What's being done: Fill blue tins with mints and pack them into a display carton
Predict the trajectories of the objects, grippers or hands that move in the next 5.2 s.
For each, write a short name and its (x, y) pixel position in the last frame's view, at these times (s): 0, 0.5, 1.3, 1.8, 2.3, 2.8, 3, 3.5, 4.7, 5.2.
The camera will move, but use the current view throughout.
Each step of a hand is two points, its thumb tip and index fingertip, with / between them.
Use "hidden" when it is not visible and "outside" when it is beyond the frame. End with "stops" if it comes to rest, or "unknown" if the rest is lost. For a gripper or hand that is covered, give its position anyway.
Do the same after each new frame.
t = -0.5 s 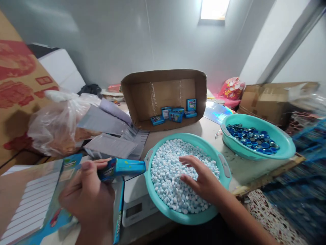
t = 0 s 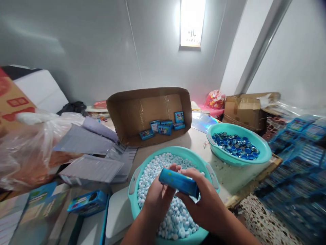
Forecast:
blue mint tin: (179, 182) (184, 182) (180, 187) (177, 185) (174, 186) (184, 178) (182, 181) (184, 185) (113, 203) (113, 203)
right hand: (182, 190)/(181, 174) (185, 190)/(189, 180) (179, 194)/(187, 189) (178, 195)/(191, 200) (179, 194)/(171, 179) (183, 188)/(185, 181) (182, 191)/(185, 183) (182, 193)/(187, 184) (171, 202)/(169, 209) (171, 197)/(169, 204)

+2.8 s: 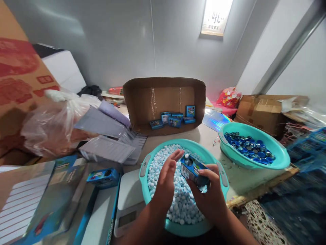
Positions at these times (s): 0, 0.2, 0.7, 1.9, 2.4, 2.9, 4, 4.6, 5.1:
blue mint tin: (195, 169) (193, 172) (195, 176) (125, 181) (125, 181) (125, 181) (185, 162) (179, 170) (183, 167)
left hand: (172, 159)/(178, 151) (184, 168)/(182, 155) (187, 176)/(186, 165) (93, 194)/(85, 187) (57, 210)/(48, 203) (89, 192)/(78, 182) (162, 152)/(174, 153) (172, 161)/(174, 160) (166, 157)/(170, 158)
right hand: (193, 179)/(197, 172) (192, 181)/(198, 175) (192, 183)/(200, 175) (178, 190)/(177, 196) (179, 185)/(177, 191) (180, 181)/(179, 184) (186, 176)/(197, 150) (184, 180)/(190, 160) (186, 177)/(192, 163)

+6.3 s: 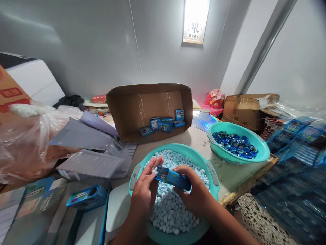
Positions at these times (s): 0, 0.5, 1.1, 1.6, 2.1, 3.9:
blue mint tin: (172, 178) (172, 178) (177, 172) (177, 175) (177, 175) (113, 197)
left hand: (156, 169)/(157, 158) (152, 167)/(153, 156) (156, 171)/(157, 159) (167, 180)/(163, 165) (167, 180)/(166, 169) (105, 209)/(101, 206)
right hand: (178, 189)/(174, 173) (177, 188)/(175, 174) (180, 184)/(177, 170) (178, 186)/(177, 171) (179, 187)/(176, 171) (170, 208)/(164, 201)

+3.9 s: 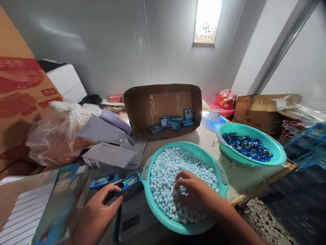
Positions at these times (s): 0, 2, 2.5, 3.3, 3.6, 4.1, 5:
blue mint tin: (128, 185) (129, 186) (121, 187) (108, 189) (107, 189) (111, 184) (108, 184)
left hand: (121, 194)/(118, 191) (109, 196)/(108, 182) unknown
right hand: (178, 200)/(173, 193) (179, 187)/(176, 188) (180, 187)/(177, 190) (178, 189)/(178, 189) (178, 190)/(177, 189) (179, 189)/(177, 190) (171, 163)/(169, 156)

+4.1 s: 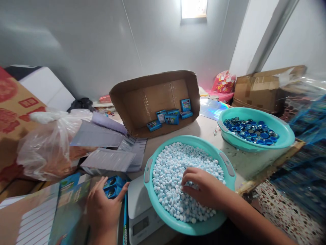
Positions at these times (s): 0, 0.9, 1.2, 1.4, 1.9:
blue mint tin: (113, 191) (110, 191) (96, 199) (94, 202) (84, 208)
blue mint tin: (172, 119) (172, 119) (172, 119) (170, 121) (158, 142)
left hand: (127, 182)/(108, 177) (123, 181)/(108, 176) (112, 191)/(103, 188) (110, 192)/(102, 191) (131, 192)/(104, 186)
right hand: (183, 188)/(182, 189) (173, 161)/(170, 154) unknown

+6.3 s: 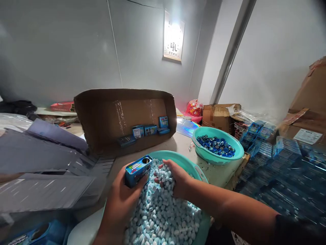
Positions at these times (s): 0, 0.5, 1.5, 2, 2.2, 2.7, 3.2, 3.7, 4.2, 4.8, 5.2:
handful of mints: (165, 178) (163, 151) (163, 148) (163, 149) (162, 150) (163, 149) (161, 151) (161, 151) stops
right hand: (162, 161)/(158, 169) (163, 138)/(161, 141) (164, 135)/(163, 138) (164, 136)/(163, 140) (164, 136)/(162, 140) (164, 137)/(163, 141) (164, 137)/(163, 143) (163, 137)/(163, 143) (161, 139)/(160, 143) stops

